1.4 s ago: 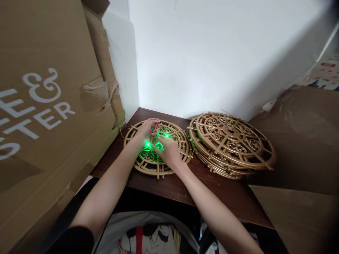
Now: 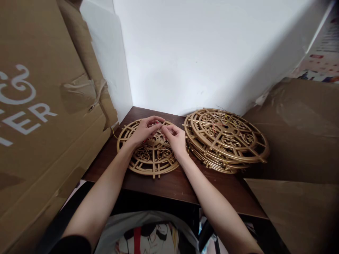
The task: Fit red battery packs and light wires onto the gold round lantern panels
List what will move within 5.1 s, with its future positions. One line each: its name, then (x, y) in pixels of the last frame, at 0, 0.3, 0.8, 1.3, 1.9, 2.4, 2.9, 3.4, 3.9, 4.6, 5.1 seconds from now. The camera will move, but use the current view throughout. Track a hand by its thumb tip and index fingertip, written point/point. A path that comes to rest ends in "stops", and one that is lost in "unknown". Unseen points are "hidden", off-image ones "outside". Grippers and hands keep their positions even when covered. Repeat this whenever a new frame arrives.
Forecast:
thin light wire: (162, 126) (163, 126) (164, 127) (163, 129) (154, 135) (152, 135) (151, 135) (152, 133) stops
left hand: (163, 125)/(165, 123) (164, 126)/(165, 129) (163, 127)/(163, 130) (163, 132)/(164, 133) (155, 118)/(151, 128) (154, 118)/(151, 127) (153, 117)/(150, 127) (153, 117)/(151, 127) (154, 118)/(152, 128) (155, 119)/(153, 128) (156, 120)/(154, 128)
right hand: (162, 128)/(162, 130) (164, 127)/(164, 127) (166, 127)/(166, 126) (165, 130)/(164, 129) (157, 141)/(152, 142) (154, 142)/(149, 144) (152, 142)/(147, 144) (160, 143)/(149, 141) (157, 147)/(149, 146) (156, 142)/(153, 137) (152, 143)/(149, 136)

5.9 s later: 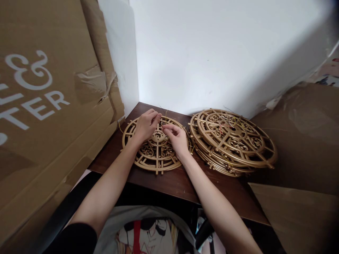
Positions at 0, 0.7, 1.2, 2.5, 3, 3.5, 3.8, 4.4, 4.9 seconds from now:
thin light wire: (163, 123) (168, 118) (168, 120) (168, 121) (167, 119) (169, 119) (166, 120) (170, 119) (170, 121)
left hand: (161, 115)/(157, 124) (159, 111)/(158, 121) (161, 118)/(162, 112) (166, 119)/(165, 120) (164, 116)/(162, 116) (167, 118)/(165, 118) (162, 113)/(160, 114) (166, 117)/(164, 118) (169, 121)/(168, 122)
right hand: (164, 129)/(162, 128) (179, 120)/(179, 117) (175, 123)/(178, 119) (170, 126)/(170, 126) (169, 126)/(168, 125) (174, 123)/(172, 122) (171, 124)/(170, 124) (179, 122)/(177, 122) (173, 123)/(172, 124)

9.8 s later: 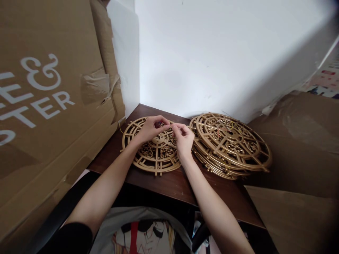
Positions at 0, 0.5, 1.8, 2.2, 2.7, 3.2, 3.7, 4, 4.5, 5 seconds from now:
red battery: (159, 124) (160, 125) (162, 125) (161, 125) (161, 125) (160, 125) (161, 125) (159, 131) (156, 133) (153, 130)
thin light wire: (171, 124) (172, 125) (171, 125) (172, 124) (171, 124) (171, 124) (171, 124) (170, 123) (163, 126) (159, 129)
left hand: (171, 126)/(169, 127) (171, 127)/(171, 130) (172, 127)/(170, 121) (172, 127)/(170, 124) (172, 128)/(170, 124) (172, 128)/(170, 124) (172, 127)/(170, 125) (170, 122)/(166, 120) (167, 118)/(162, 118) (160, 116)/(157, 117)
right hand: (173, 125)/(173, 125) (175, 125)/(174, 124) (172, 126)/(171, 125) (172, 126)/(171, 126) (172, 127)/(170, 126) (172, 127)/(171, 126) (172, 126)/(171, 126) (171, 126)/(172, 124) (165, 131)/(161, 129) (160, 133)/(159, 134)

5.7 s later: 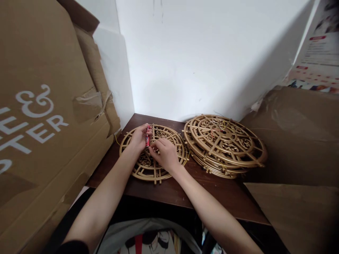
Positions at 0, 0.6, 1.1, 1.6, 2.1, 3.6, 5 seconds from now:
thin light wire: (150, 145) (149, 146) (149, 146) (150, 146) (158, 137) (158, 134) (154, 138)
right hand: (150, 146)/(151, 150) (147, 148)/(151, 153) (147, 148)/(151, 153) (147, 148)/(151, 153) (162, 136)/(159, 140) (162, 137)/(158, 136) (157, 141)/(152, 140)

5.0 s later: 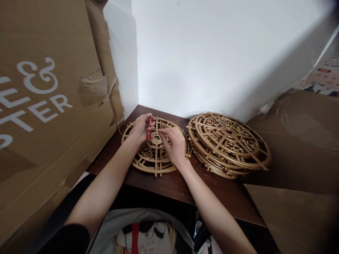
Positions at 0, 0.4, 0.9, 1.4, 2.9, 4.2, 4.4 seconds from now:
red battery: (149, 128) (149, 128) (150, 128) (150, 128) (152, 127) (150, 141) hidden
thin light wire: (157, 131) (153, 133) (152, 135) (151, 139) (163, 124) (176, 124) (177, 127)
left hand: (153, 115)/(150, 116) (153, 115)/(151, 116) (152, 115)/(151, 117) (152, 115)/(151, 117) (158, 115)/(156, 116) (172, 128)/(173, 132) (174, 131)/(173, 131)
right hand: (161, 134)/(156, 133) (155, 138)/(151, 138) (155, 138)/(152, 140) (152, 141)/(150, 142) (169, 131)/(171, 119) (184, 122)/(181, 120) (184, 122)/(184, 118)

